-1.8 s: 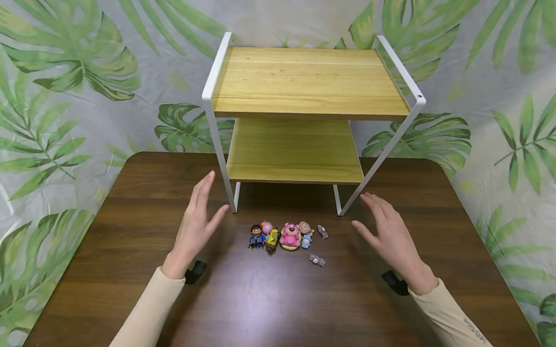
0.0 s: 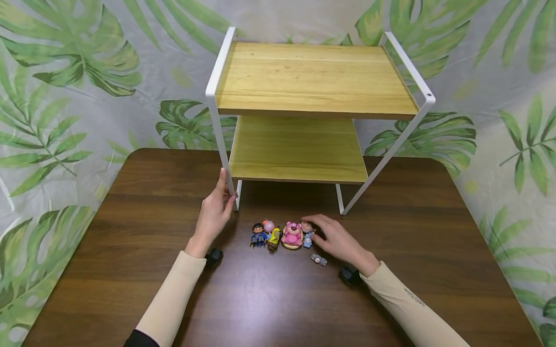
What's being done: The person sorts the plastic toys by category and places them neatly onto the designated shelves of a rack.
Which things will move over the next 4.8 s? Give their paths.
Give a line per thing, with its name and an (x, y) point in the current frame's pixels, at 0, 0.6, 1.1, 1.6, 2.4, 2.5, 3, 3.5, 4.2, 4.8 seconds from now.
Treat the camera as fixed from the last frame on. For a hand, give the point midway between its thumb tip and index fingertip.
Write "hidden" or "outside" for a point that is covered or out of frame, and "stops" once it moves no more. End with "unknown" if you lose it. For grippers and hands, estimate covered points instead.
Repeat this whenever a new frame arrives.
small beige-pink doll figurine: (307, 227) (307, 229) (309, 223) (308, 213) (296, 195) (294, 192) (282, 181) (269, 173) (250, 164) (243, 161)
right hand: (309, 226) (308, 227) (310, 222) (309, 213) (298, 196) (296, 193) (283, 181) (270, 172) (252, 163) (244, 161)

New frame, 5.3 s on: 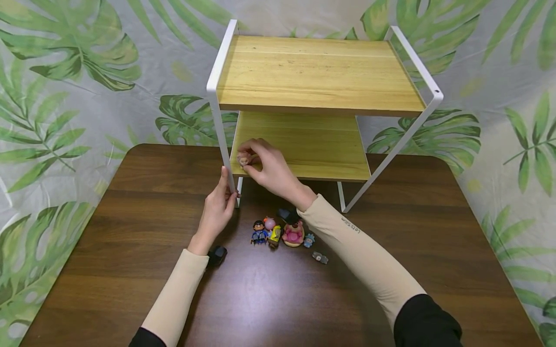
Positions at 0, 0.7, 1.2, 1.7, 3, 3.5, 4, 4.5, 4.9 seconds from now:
tiny gray animal figurine: (326, 229) (326, 229) (326, 229) (326, 229) (326, 229) (324, 228) (322, 226) (319, 220) (316, 217)
right hand: (245, 158) (267, 160) (293, 174) (311, 193) (326, 224) (326, 227) (325, 225) (321, 220) (315, 217)

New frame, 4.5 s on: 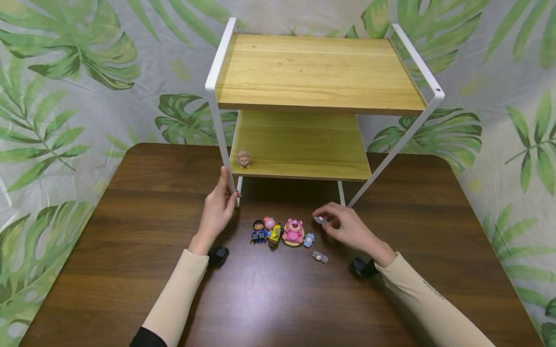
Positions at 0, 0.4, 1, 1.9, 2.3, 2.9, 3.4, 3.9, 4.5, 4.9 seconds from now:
tiny gray animal figurine: (319, 220) (315, 217) (310, 208) (295, 185) (289, 174) (278, 163) (268, 158) stops
right hand: (321, 220) (315, 217) (309, 208) (296, 187) (290, 175) (278, 162) (269, 159) (265, 160) (271, 160) (283, 166)

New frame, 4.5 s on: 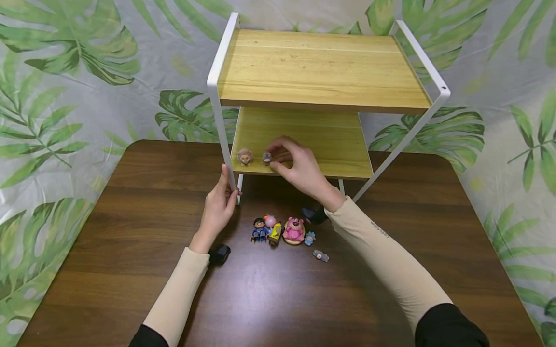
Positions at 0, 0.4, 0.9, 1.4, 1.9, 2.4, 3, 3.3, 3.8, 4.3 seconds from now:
pink bear toy on round base: (294, 231) (294, 231) (294, 231) (294, 231) (294, 231) (294, 231) (294, 230) (295, 229) (296, 222) (300, 211)
right hand: (272, 158) (284, 164) (296, 182) (291, 210) (288, 223) (292, 229) (295, 229) (295, 228) (298, 221) (301, 210)

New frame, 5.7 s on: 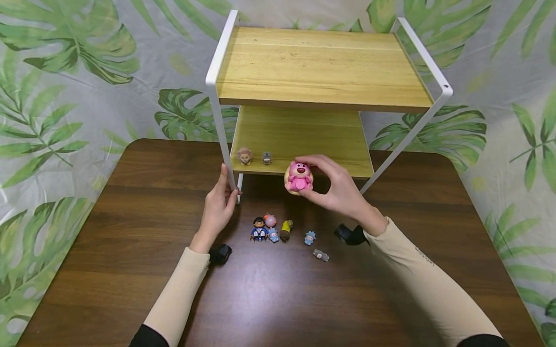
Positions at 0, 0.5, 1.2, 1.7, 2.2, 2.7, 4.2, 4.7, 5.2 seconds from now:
pink bear toy on round base: (299, 177) (295, 164) (292, 152) stops
right hand: (301, 177) (298, 164) (295, 151) (294, 149) (295, 148) (308, 153) (297, 211) (293, 223) (292, 224)

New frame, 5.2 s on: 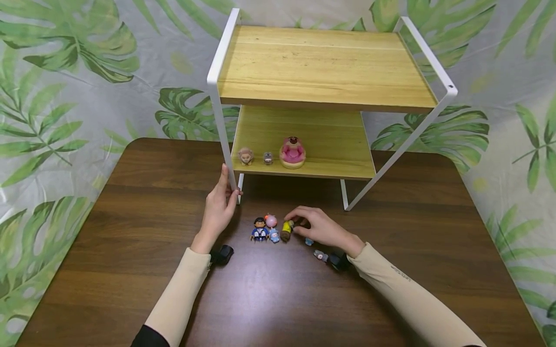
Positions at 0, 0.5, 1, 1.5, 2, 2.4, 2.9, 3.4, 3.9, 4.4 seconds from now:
yellow and brown minion figurine: (288, 229) (292, 228) (293, 225) (294, 221) (298, 215) (299, 211) (304, 204) (311, 194) (315, 183) (321, 168)
right hand: (292, 224) (293, 224) (293, 222) (292, 218) (296, 213) (299, 209) (305, 199) (313, 190) (318, 179) (323, 164)

